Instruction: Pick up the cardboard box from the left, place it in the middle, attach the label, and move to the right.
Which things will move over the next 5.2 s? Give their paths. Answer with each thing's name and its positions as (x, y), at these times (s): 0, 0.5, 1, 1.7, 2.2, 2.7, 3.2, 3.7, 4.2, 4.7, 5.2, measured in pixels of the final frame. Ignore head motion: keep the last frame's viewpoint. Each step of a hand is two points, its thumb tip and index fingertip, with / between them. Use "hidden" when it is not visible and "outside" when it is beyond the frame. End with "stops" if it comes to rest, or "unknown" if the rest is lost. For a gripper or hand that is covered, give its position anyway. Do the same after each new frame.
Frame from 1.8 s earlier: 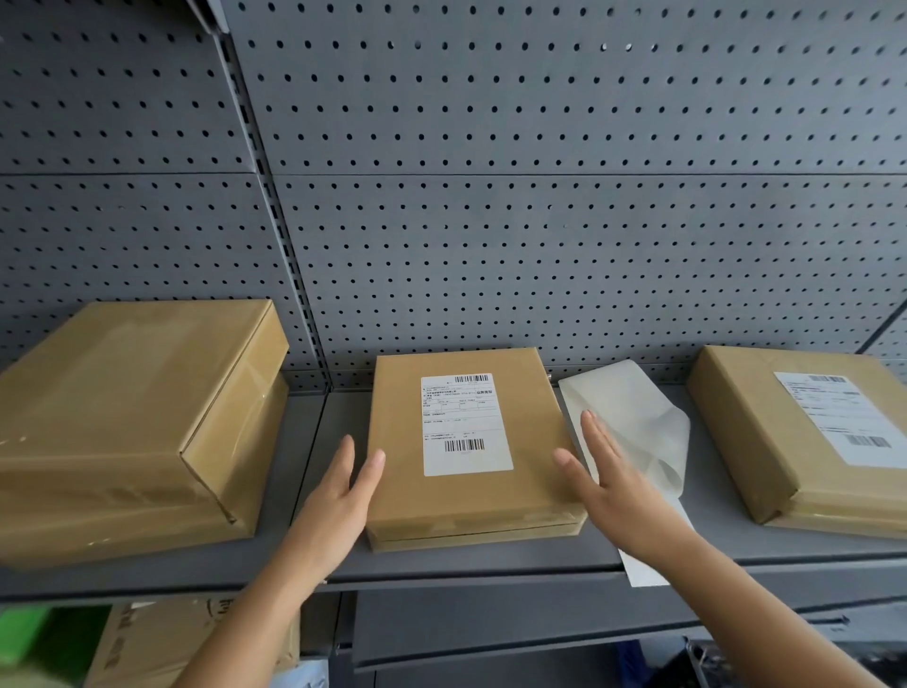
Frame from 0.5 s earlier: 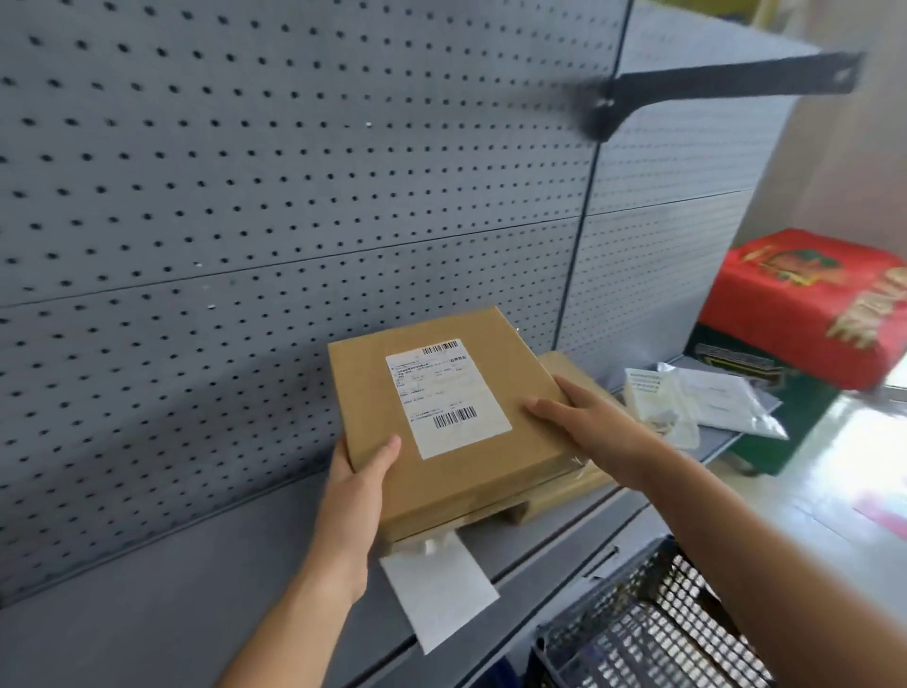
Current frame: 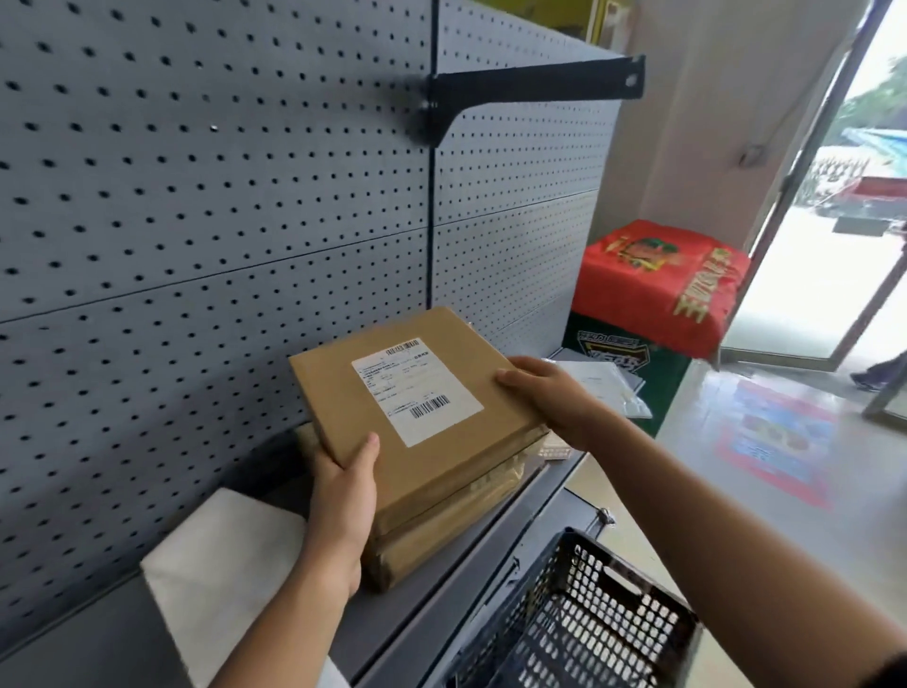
brown cardboard box with shipping label: (418, 411) (420, 420) (391, 435) stops
left hand: (372, 434)/(351, 419) (380, 440)/(362, 431) (205, 447)/(142, 432) unknown
right hand: (493, 376)/(493, 371) (490, 380)/(488, 380) (382, 363)/(378, 344) outside unknown

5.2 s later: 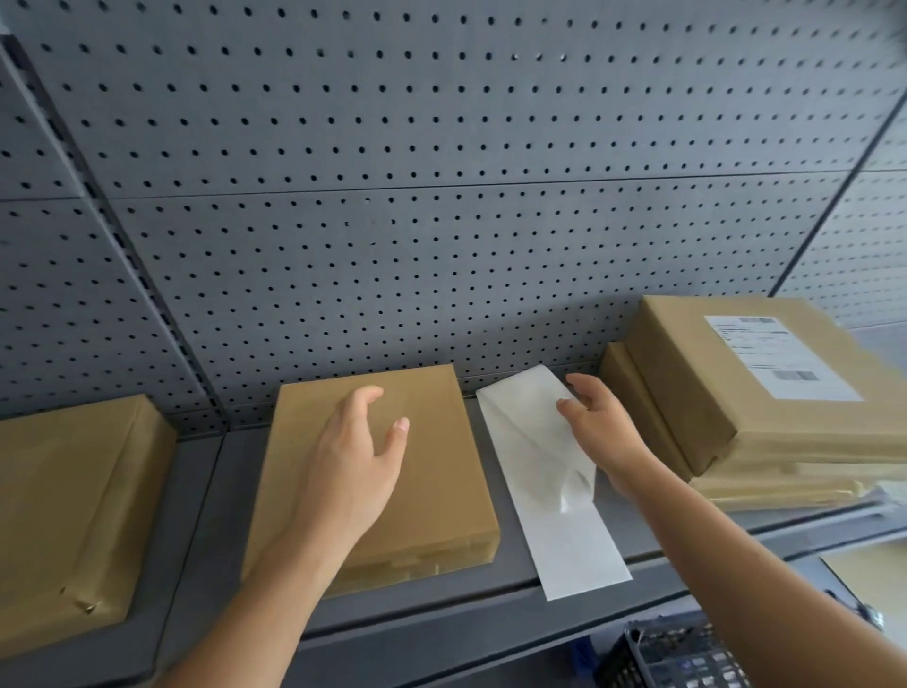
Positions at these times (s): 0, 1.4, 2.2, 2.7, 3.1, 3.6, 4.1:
long white label backing strip: (550, 479) (550, 436) (550, 484) (549, 494) stops
left hand: (399, 413)/(377, 382) (512, 391)/(514, 407) (513, 403)/(519, 400) (521, 409)/(528, 393) (522, 408)/(537, 395) (524, 409)/(540, 396) (532, 412)/(549, 398)
right hand: (562, 396)/(569, 373) (566, 384)/(550, 374) (614, 453)/(596, 427) (543, 397)/(545, 387) (547, 386)/(546, 392) (532, 392)/(538, 391) (533, 392)/(537, 393)

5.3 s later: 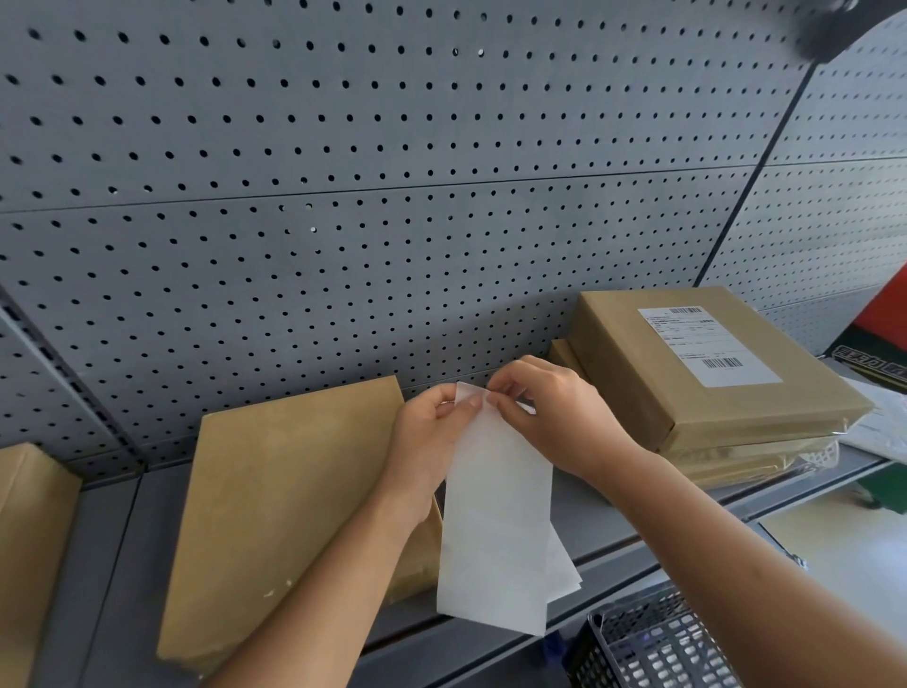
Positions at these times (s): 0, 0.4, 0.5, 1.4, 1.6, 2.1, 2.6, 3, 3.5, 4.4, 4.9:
long white label backing strip: (496, 511) (497, 513) (492, 511) (533, 499) (541, 509) (535, 520) (544, 535) (506, 550) stops
white barcode shipping label: hidden hidden hidden (503, 326) (501, 343) (517, 340) (505, 332) (465, 361) (366, 387) (316, 472) (314, 474)
left hand: (476, 397)/(486, 398) (480, 421)/(489, 408) (479, 427)/(492, 418) (525, 459)/(514, 445) (507, 387)/(501, 403) (497, 409)/(499, 394) (504, 428)/(507, 427) (442, 413)/(451, 452) (344, 383)/(366, 390) (275, 453)/(292, 442) (277, 453)/(268, 434)
right hand: (492, 393)/(496, 392) (517, 348)/(520, 356) (518, 338)/(521, 345) (532, 280)/(519, 283) (532, 302)/(523, 305) (549, 295)/(538, 300) (541, 289)/(531, 290) (495, 314)/(487, 315) (396, 402)/(392, 395) (359, 436)/(353, 449) (354, 439)/(349, 444)

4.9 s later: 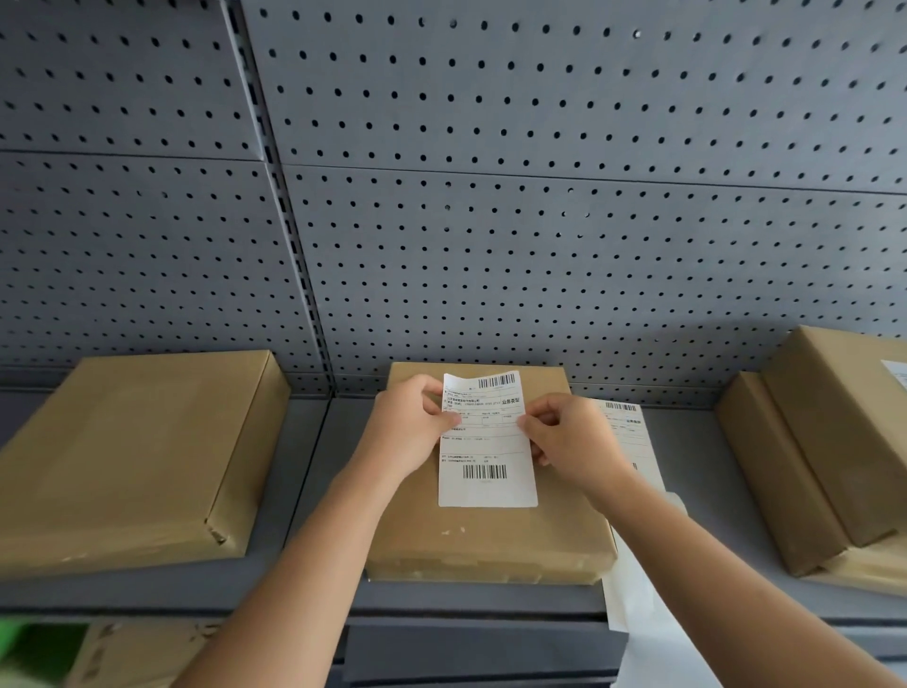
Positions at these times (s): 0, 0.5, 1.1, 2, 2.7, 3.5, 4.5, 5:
brown taped cardboard box: (485, 472) (485, 472) (485, 472) (485, 472) (485, 472) (485, 472) (551, 426) (906, 335)
white barcode shipping label: (486, 440) (485, 445) (489, 448) (482, 448) (484, 449) (484, 449) (554, 397) outside
left hand: (459, 412)/(452, 393) (457, 417)/(447, 394) (470, 413)/(468, 377) (459, 430)/(453, 385) (450, 461)/(444, 410) (405, 500)/(378, 438) (476, 403)/(474, 388) (808, 300)/(778, 289)
right hand: (527, 419)/(521, 422) (525, 424)/(522, 421) (515, 411)/(509, 393) (500, 436)/(507, 394) (531, 480)/(532, 424) (572, 521)/(585, 456) (638, 407)/(640, 391) outside

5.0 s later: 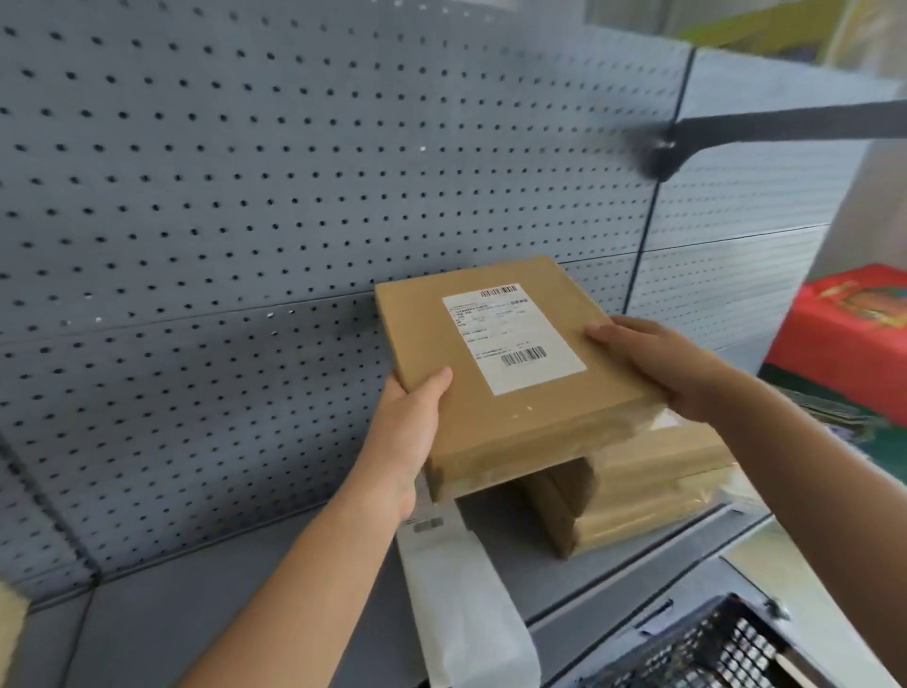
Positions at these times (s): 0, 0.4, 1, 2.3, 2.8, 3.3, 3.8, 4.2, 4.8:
brown taped cardboard box: (513, 369) (634, 354) (638, 371) hidden hidden hidden (622, 374) stops
plain brown cardboard box: (9, 624) (9, 624) (9, 624) (9, 624) outside outside (230, 583) (300, 573) (281, 580)
white barcode shipping label: (512, 338) (632, 324) (632, 345) hidden hidden hidden hidden (623, 347) (623, 347)
left hand: (444, 365)/(438, 358) (578, 346)/(560, 351) (580, 354)/(552, 367) outside outside outside (63, 628)/outside (188, 593)/(164, 655) (188, 605)/(166, 657)
right hand: (587, 326)/(576, 335) (702, 315)/(689, 323) (689, 327)/(683, 334) outside outside outside/(12, 635) (290, 536)/(293, 528) (368, 527)/(375, 516) (369, 516)/(374, 506)

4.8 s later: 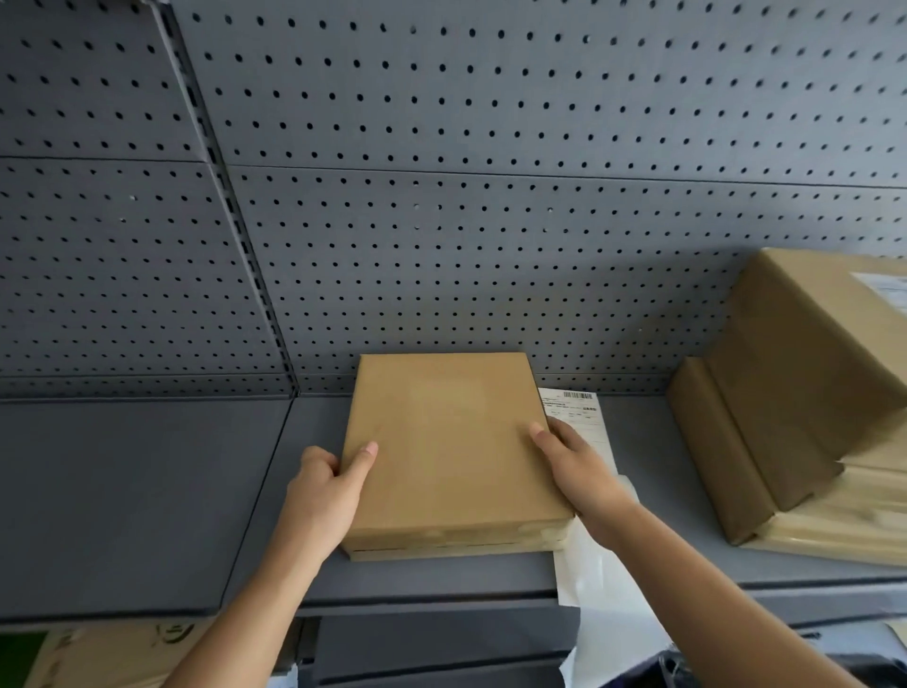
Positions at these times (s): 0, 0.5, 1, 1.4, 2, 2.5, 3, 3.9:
plain brown cardboard box: (451, 451) (469, 451) stops
long white label backing strip: (602, 567) (602, 567) (694, 536) (709, 524) (692, 530) (684, 536) (679, 548) (676, 543)
left hand: (369, 440)/(346, 473) (491, 405)/(471, 376) (600, 415)/(594, 414) (616, 385)/(620, 429) (622, 405)/(634, 418) (644, 417)/(637, 425) (650, 440)/(657, 443) (653, 444)/(660, 445)
right hand: (534, 423)/(534, 415) (604, 512)/(597, 470) (676, 424)/(661, 420) (703, 393)/(687, 383) (700, 456)/(684, 442) (688, 447)/(678, 442) (677, 442)/(670, 436) (684, 425)/(680, 428)

